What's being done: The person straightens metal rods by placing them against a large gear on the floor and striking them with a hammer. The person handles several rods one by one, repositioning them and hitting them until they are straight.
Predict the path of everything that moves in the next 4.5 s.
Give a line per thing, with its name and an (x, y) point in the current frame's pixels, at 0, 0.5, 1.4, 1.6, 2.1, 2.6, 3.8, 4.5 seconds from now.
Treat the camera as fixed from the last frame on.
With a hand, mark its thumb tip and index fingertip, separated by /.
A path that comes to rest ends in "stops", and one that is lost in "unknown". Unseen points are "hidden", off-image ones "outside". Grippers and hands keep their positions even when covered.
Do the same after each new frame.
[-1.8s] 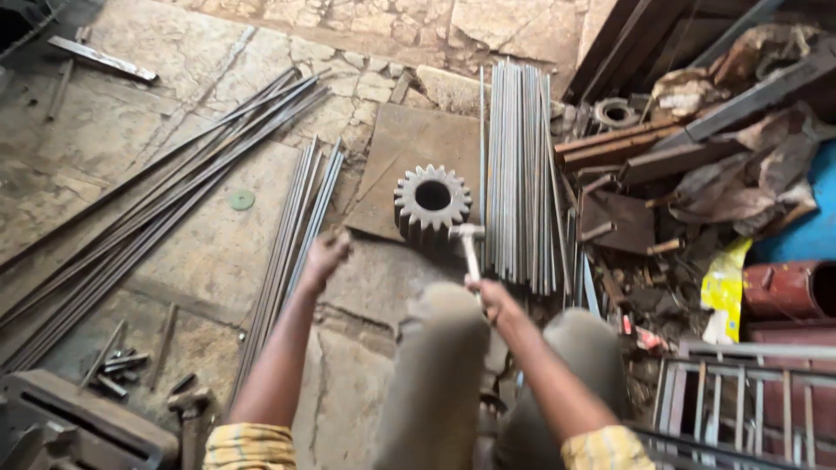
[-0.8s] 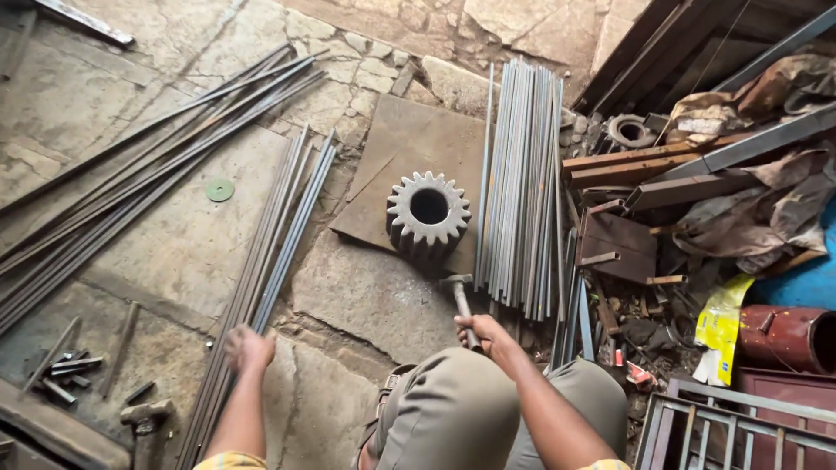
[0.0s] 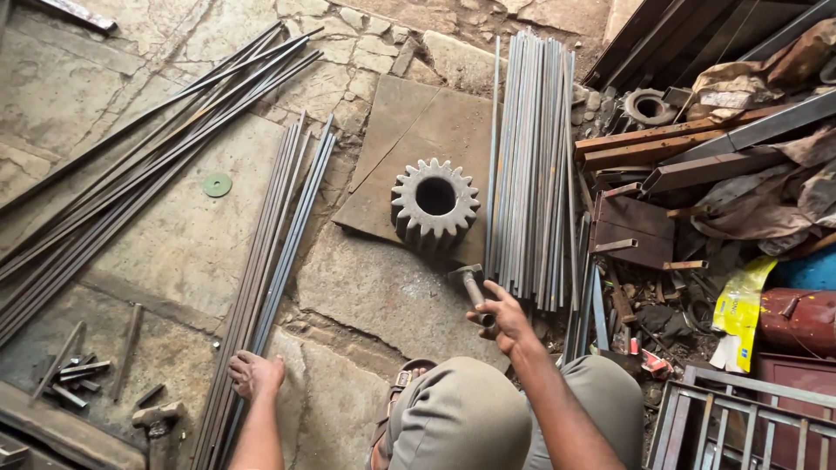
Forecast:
metal-handled hammer: (474, 292) (479, 293) (475, 297) (475, 303) (467, 310) (479, 312) (482, 254) (474, 202)
thin square metal rod: hidden (268, 290) (321, 286) (390, 178) (440, 173) (479, 163) (403, 245) (397, 254)
left hand: (281, 352)/(229, 347) (255, 360)/(231, 353) (316, 342)/(313, 337) (368, 290)/(366, 273) (443, 233)/(455, 241) (490, 191)/(512, 187) (358, 349)/(360, 340) (333, 402)/(333, 400)
right hand: (480, 308)/(486, 281) (494, 298)/(496, 279) (489, 293)/(479, 284) (488, 296)/(478, 290) (484, 312)/(473, 304) (483, 306)/(475, 301) (488, 329)/(492, 294) (483, 250)/(474, 257)

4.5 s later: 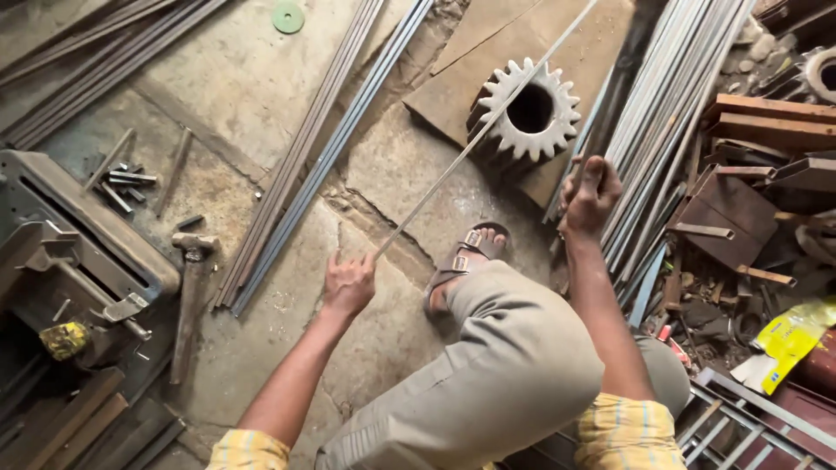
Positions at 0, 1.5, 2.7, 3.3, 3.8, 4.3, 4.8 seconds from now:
metal-handled hammer: (611, 98) (542, 170) (593, 82) (593, 152) (569, 173) (573, 135) (578, 160)
thin square metal rod: (481, 133) (529, 137) (444, 188) (451, 192) (552, 148) (624, 146) (530, 135)
left hand: (369, 265)/(369, 263) (537, 151)/(534, 171) (369, 289)/(369, 312) (374, 299)/(372, 319) (543, 160)/(559, 162) (609, 126)/(634, 143) (526, 169)/(526, 191)
right hand: (593, 163)/(576, 166) (549, 217)/(532, 232) (584, 154)/(569, 177) (581, 203)/(565, 225) (568, 222)/(556, 248) (564, 225)/(551, 248) (577, 215)/(558, 242)

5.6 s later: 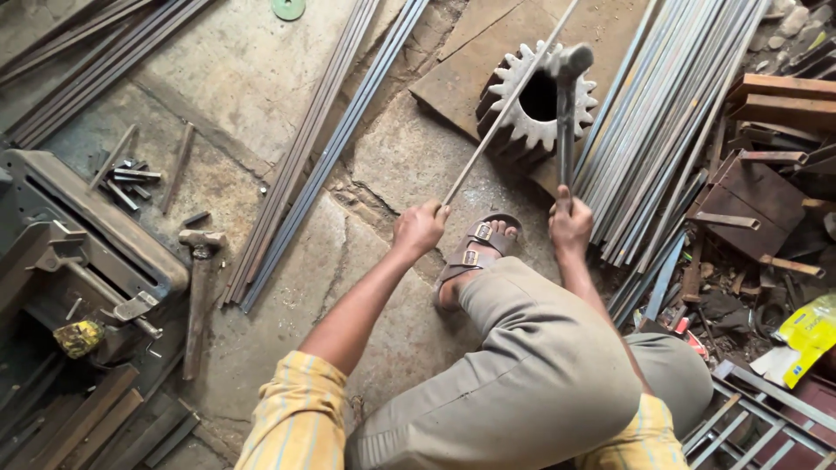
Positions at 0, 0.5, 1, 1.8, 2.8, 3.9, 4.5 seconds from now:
metal-handled hammer: (566, 124) (547, 125) (547, 204) (585, 138) (556, 178) (633, 79) (549, 147)
thin square metal rod: (503, 114) (604, 119) (622, 111) (486, 143) (493, 131) (452, 178) (428, 175)
left hand: (449, 205)/(440, 209) (595, 104)/(617, 127) (607, 78)/(633, 101) (425, 236)/(425, 248) (442, 226)/(445, 238) (391, 283)/(390, 304) (384, 263)/(383, 279)
right hand: (560, 189)/(553, 217) (547, 218)/(538, 245) (544, 218)/(536, 246) (580, 204)/(558, 229) (556, 224)/(539, 249) (607, 158)/(579, 176) (549, 190)/(537, 220)

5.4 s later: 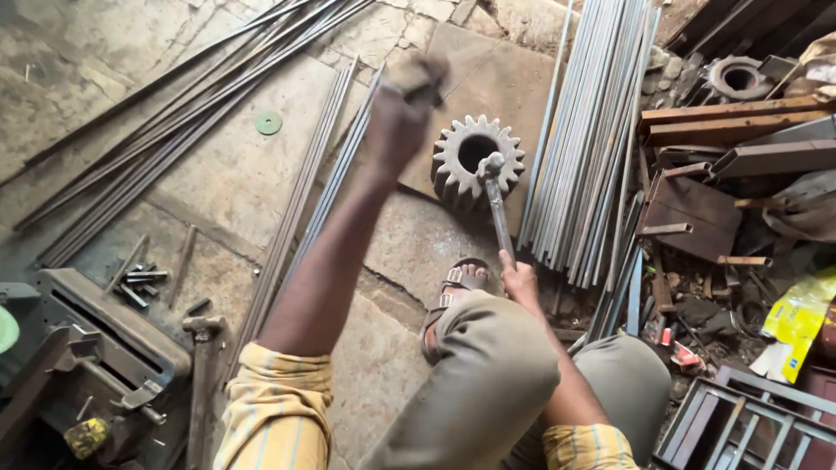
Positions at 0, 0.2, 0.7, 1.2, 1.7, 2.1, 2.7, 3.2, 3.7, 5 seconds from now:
metal-handled hammer: (498, 213) (499, 217) (499, 198) (499, 206) (495, 202) (507, 204) (488, 150) (557, 101) (540, 192) (533, 165)
thin square metal rod: (425, 81) (486, 125) (519, 135) (507, 132) (484, 134) (448, 195) (427, 222) (404, 267) (401, 281) (342, 292)
left hand: (442, 67)/(450, 71) (491, 158)/(500, 132) (533, 175)/(569, 177) (515, 156)/(549, 183) (488, 161)/(529, 202) (431, 246)/(432, 253) (394, 288)/(398, 299) (340, 383)/(336, 409) (331, 398)/(319, 422) (282, 357)/(262, 380)
right hand: (503, 253)/(503, 278) (501, 250)/(501, 276) (507, 264)/(507, 285) (508, 267)/(507, 290) (508, 262)/(507, 287) (512, 248)/(509, 274) (501, 195)/(504, 223) (544, 141)/(527, 162) (538, 241)/(552, 244) (541, 218)/(553, 216)

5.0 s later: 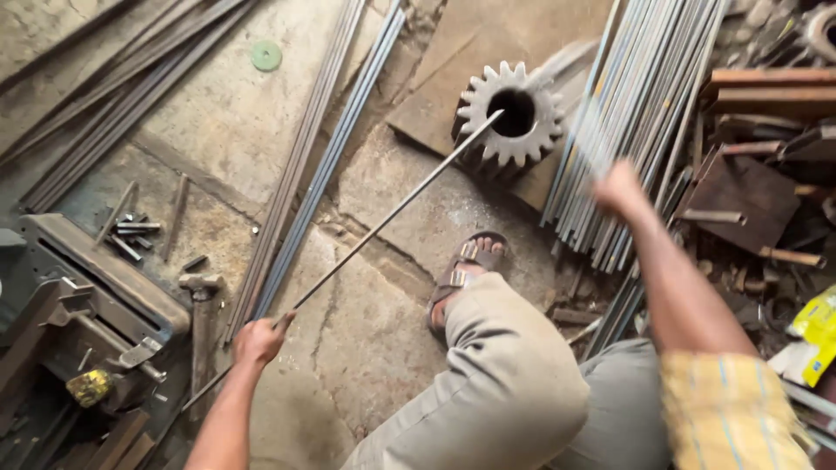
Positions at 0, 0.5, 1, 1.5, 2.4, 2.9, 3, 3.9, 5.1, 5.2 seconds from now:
metal-handled hammer: (588, 124) (721, 88) (605, 147) (649, 108) (550, 193) (549, 171) (547, 172) (543, 199) (494, 220) (493, 207)
thin square metal rod: (355, 248) (343, 251) (347, 230) (342, 240) (484, 173) (624, 122) (621, 122) (491, 137) hidden hidden
left hand: (292, 315)/(272, 334) (278, 305)/(260, 314) (290, 281)/(268, 289) (282, 284)/(262, 301) (467, 213)/(471, 225) (633, 195)/(686, 186) (629, 185)/(672, 199) (419, 270)/(422, 281) (520, 174)/(521, 157) (482, 174)/(480, 164)
right hand: (587, 188)/(600, 186) (670, 156)/(683, 163) (589, 203)/(604, 208) (614, 179)/(637, 174) (545, 249)/(556, 252) (602, 237)/(610, 218) (610, 235)/(616, 215) (523, 252)/(532, 262) (483, 269)/(479, 271) (485, 260)/(481, 262)

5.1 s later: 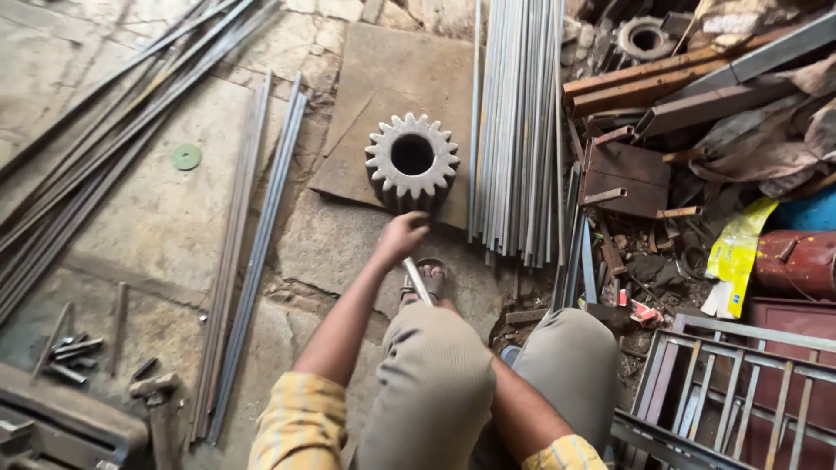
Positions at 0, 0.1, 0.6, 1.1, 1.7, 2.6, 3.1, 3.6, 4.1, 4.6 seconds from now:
metal-handled hammer: (415, 278) (412, 266) (426, 236) (418, 239) (417, 231) (454, 226) (437, 242) (434, 240) (440, 247) (445, 254)
thin square metal rod: hidden hidden hidden hidden hidden hidden (250, 245) (243, 232) (243, 231) (299, 223)
left hand: (424, 232)/(422, 218) (391, 241)/(389, 233) (275, 260)/(271, 260) (333, 237)/(328, 234) (358, 276)/(357, 275) (316, 257)/(306, 253) (237, 308)/(220, 307) (232, 311)/(221, 310) (228, 344)/(222, 343) (308, 293)/(304, 284)
right hand: (417, 325)/(415, 329) (417, 317)/(416, 320) (445, 252)/(440, 240) (429, 238)/(431, 228) (438, 241)/(426, 230) (487, 233)/(486, 226) (469, 234)/(467, 228) (463, 233)/(460, 228) (465, 240)/(463, 233) (474, 251)/(472, 245)

